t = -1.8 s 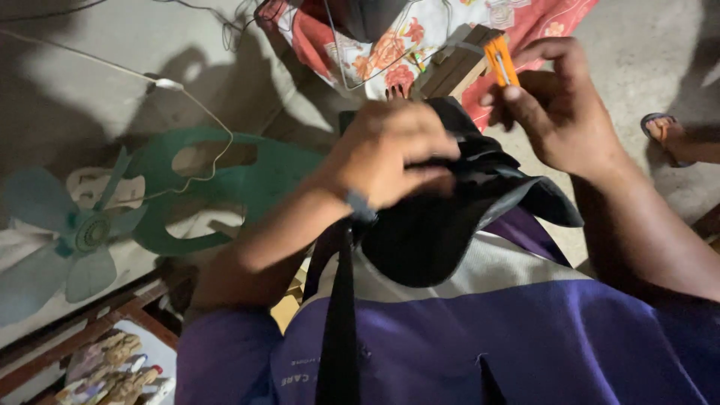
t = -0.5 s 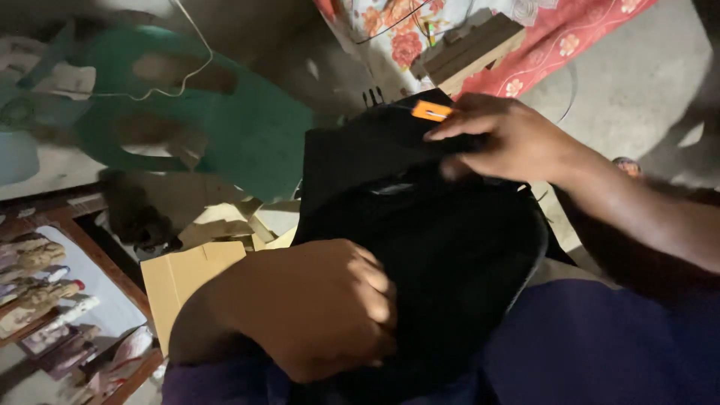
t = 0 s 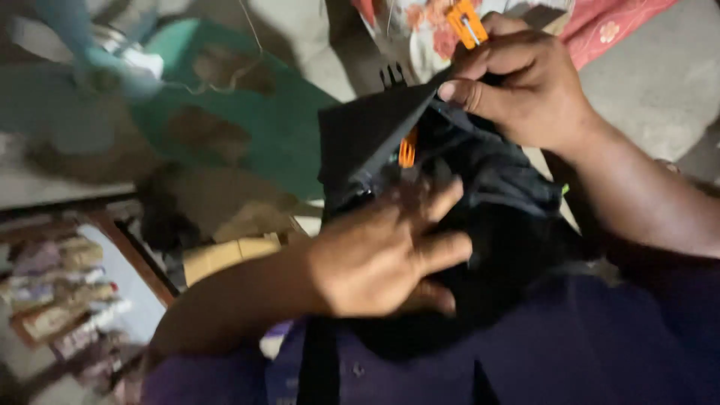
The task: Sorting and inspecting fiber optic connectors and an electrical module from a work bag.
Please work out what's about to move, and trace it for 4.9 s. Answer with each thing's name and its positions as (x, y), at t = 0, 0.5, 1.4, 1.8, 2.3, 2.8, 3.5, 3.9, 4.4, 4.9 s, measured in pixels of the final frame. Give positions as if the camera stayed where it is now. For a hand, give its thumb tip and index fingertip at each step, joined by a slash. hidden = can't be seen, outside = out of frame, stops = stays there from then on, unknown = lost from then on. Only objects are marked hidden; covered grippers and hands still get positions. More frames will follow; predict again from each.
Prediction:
orange fiber holder: (467, 25) (524, 60) (519, 153) (513, 105) (526, 88) (545, 60) (596, 65) (579, 81) (561, 65) (584, 13)
black fiber cleaver: hidden hidden hidden hidden hidden hidden hidden (447, 210) (449, 121) (468, 129)
thin black fiber optic cable: (577, 67) (557, 30) (650, 112) (599, 92) hidden hidden hidden hidden hidden hidden
left hand: (447, 307)/(456, 248) (453, 283)/(466, 244) (436, 325)/(453, 286) (429, 327)/(471, 287) (444, 186)/(450, 180) (440, 156)/(447, 149) (433, 186)/(434, 183) (429, 231)/(470, 175) (402, 128)/(439, 76) (433, 126)/(446, 83)
right hand: (447, 103)/(461, 100) (499, 121)/(506, 115) (511, 211)/(504, 167) (495, 176)/(495, 164) (511, 88)/(529, 90) (460, 137)/(485, 122) (500, 139)/(520, 124) (499, 152)/(516, 140) (494, 210)/(505, 96) (463, 180)/(510, 74)

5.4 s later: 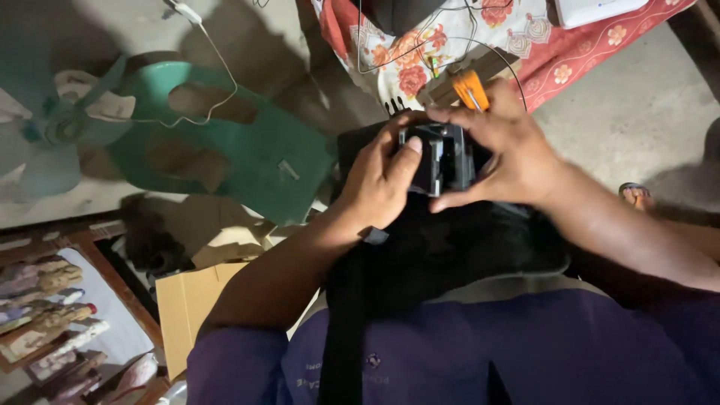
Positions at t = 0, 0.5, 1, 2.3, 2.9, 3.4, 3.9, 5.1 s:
orange fiber holder: (471, 91) (594, 14) (508, 20) (453, 113) (439, 112) (453, 128) (435, 41) (424, 88)
black fiber cleaver: (436, 158) (415, 120) (411, 89) (406, 115) (416, 116) (427, 116) outside (408, 39)
thin black fiber optic cable: (501, 58) hidden hidden (506, 62) (532, 70) (526, 60) (455, 130) (462, 143)
left hand: (420, 143)/(429, 119) (376, 106)/(411, 94) (379, 122)/(388, 85) (377, 97)/(398, 59) (384, 114)/(400, 72) (388, 116)/(395, 66) (433, 58)/(431, 17) (430, 61)/(438, 65)
right hand: (441, 205)/(444, 112) (522, 83)/(534, 41) (429, 145)/(456, 54) (463, 135)/(472, 105) (456, 125)/(452, 55) (459, 133)/(444, 83) (444, 52)/outside (499, 7)/(509, 3)

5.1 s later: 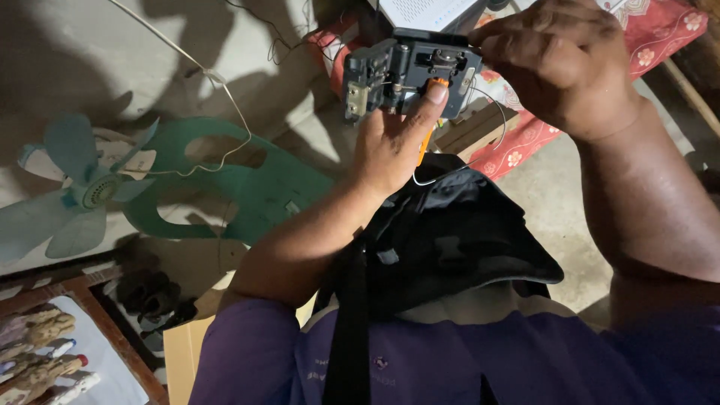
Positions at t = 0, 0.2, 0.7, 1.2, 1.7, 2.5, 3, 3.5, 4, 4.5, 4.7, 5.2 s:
orange fiber holder: (431, 118) (431, 119) (436, 120) (439, 120) (439, 117) (443, 125) (444, 140) (459, 115) (463, 117) (468, 116) (462, 144) (442, 75)
black fiber cleaver: (419, 79) (417, 77) (423, 80) (427, 82) (424, 78) (433, 87) (433, 94) (442, 99) (443, 101) (447, 98) (458, 94) (540, 42)
thin black fiber optic cable: (467, 164) (467, 164) (469, 165) (471, 164) (474, 157) (469, 161) (458, 168) (464, 168) (464, 170) (468, 170) (452, 189) (467, 162)
left hand: (437, 96)/(441, 100) (437, 97)/(443, 108) (445, 99)/(448, 101) (447, 99)/(452, 102) (447, 98)/(441, 79) (449, 109)/(449, 98) (454, 125)/(450, 101) (462, 128)/(442, 78) (464, 132)/(456, 95) (468, 125)/(465, 99) (470, 126)/(467, 105) (449, 96)/(444, 81)
right hand: (494, 53)/(505, 50) (495, 59)/(501, 63) (494, 77)/(474, 68) (498, 64)/(515, 67) (507, 72)/(507, 69) (513, 63)/(544, 62) (538, 70)/(565, 60) (515, 97)/(478, 96) (527, 89)/(539, 89) (525, 113)/(528, 100) (510, 129)/(541, 54) (550, 70)/(584, 33)

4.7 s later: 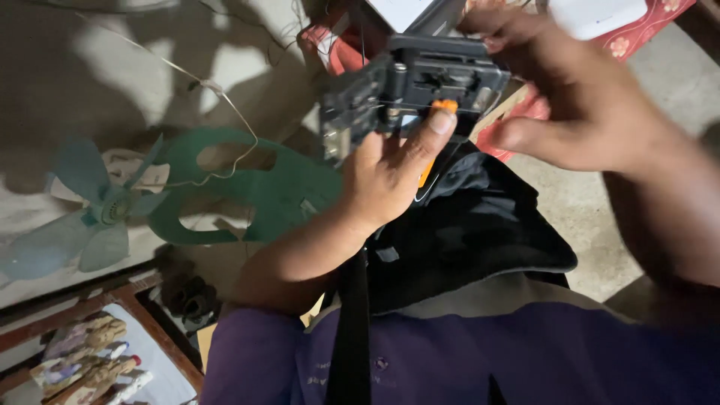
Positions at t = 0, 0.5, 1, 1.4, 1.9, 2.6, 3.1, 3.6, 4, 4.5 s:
orange fiber holder: (435, 141) (419, 63) (388, 23) (425, 64) (460, 114) (515, 75) (481, 85) (402, 34) (384, 102) (404, 117)
black fiber cleaver: (425, 88) (517, 15) (516, 31) (499, 57) (545, 123) hidden hidden hidden hidden hidden
thin black fiber optic cable: (430, 189) (450, 155) (465, 129) (462, 153) hidden hidden hidden hidden (407, 114) (415, 120)
left hand: (441, 121)/(438, 98) (428, 85)/(424, 68) (400, 43)/(408, 22) (431, 79)/(443, 59) (464, 146)/(447, 111) (491, 110)/(504, 63) (465, 128)/(465, 97) (397, 70)/(418, 80) (380, 115)/(384, 82) (406, 127)/(408, 102)
right hand: (486, 119)/(507, 35) (534, 44)/(562, 2) (511, 68)/(563, 17) (502, 96)/(531, 32) (548, 149)/(559, 100) (453, 201)/(479, 145) (461, 186)/(474, 147) (622, 254)/(605, 193) (414, 139)/(421, 111) (418, 129)/(425, 119)

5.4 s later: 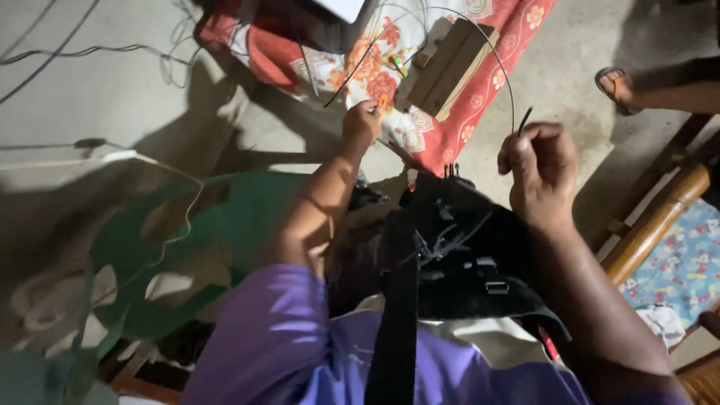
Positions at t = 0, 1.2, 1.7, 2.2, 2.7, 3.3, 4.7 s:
orange fiber holder: (382, 102) (361, 88) hidden hidden hidden hidden hidden
green fiber optic connector: (399, 66) (387, 113) (373, 258) (318, 291) (220, 360) outside outside
thin black fiber optic cable: (501, 62) (498, 57) (423, 203) (363, 278) (339, 362) (330, 375) (333, 361)
left hand: (382, 104)/(377, 100) (399, 122)/(388, 108) (345, 253)/(350, 224) (324, 305)/(294, 255) (206, 385)/(172, 338) outside/(167, 395) outside/(185, 404)
right hand: (521, 141)/(525, 140) (501, 144)/(502, 134) (405, 282)/(427, 256) (356, 303)/(367, 268) (368, 379)/(378, 360) (362, 395)/(367, 372) (360, 379)/(360, 354)

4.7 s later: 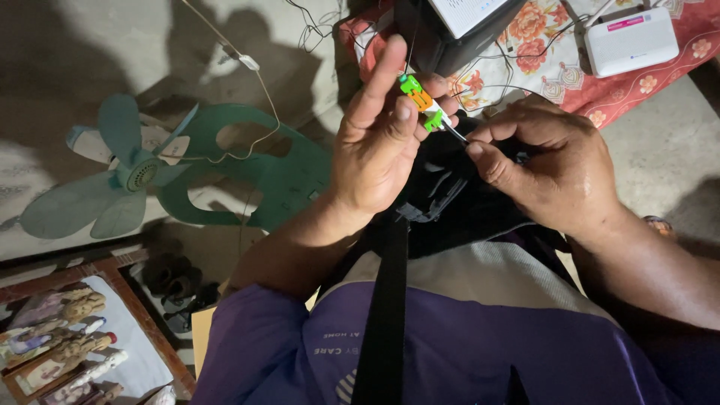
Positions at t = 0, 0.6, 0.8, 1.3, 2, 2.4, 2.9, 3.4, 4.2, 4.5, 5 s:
green fiber optic connector: (422, 100) (431, 101) (433, 102) (430, 97) (428, 101) (434, 98) (439, 108) (454, 112) (454, 107) (434, 90) (443, 118)
thin black fiber optic cable: (459, 135) (465, 129) (463, 130) (462, 133) (461, 134) (460, 134) (611, 125) (610, 118) (614, 120) (493, 168) (511, 194)
left hand: (405, 118)/(395, 57) (425, 113)/(419, 65) (425, 113)/(422, 66) (449, 127)/(423, 61) (448, 122)/(419, 59) (461, 119)/(420, 49) (450, 124)/(453, 98) (461, 135)/(482, 108) (458, 133)/(451, 126) (446, 110)/(451, 108) (457, 136)/(467, 122)
right hand: (473, 155)/(478, 142) (472, 149)/(473, 130) (467, 152)/(473, 130) (465, 148)/(469, 131) (462, 153)/(465, 129) (457, 149)/(464, 136) (461, 144)/(472, 118) (466, 139)/(473, 134) (445, 126)/(476, 114) (487, 123)/(520, 127) (533, 108)/(551, 73)

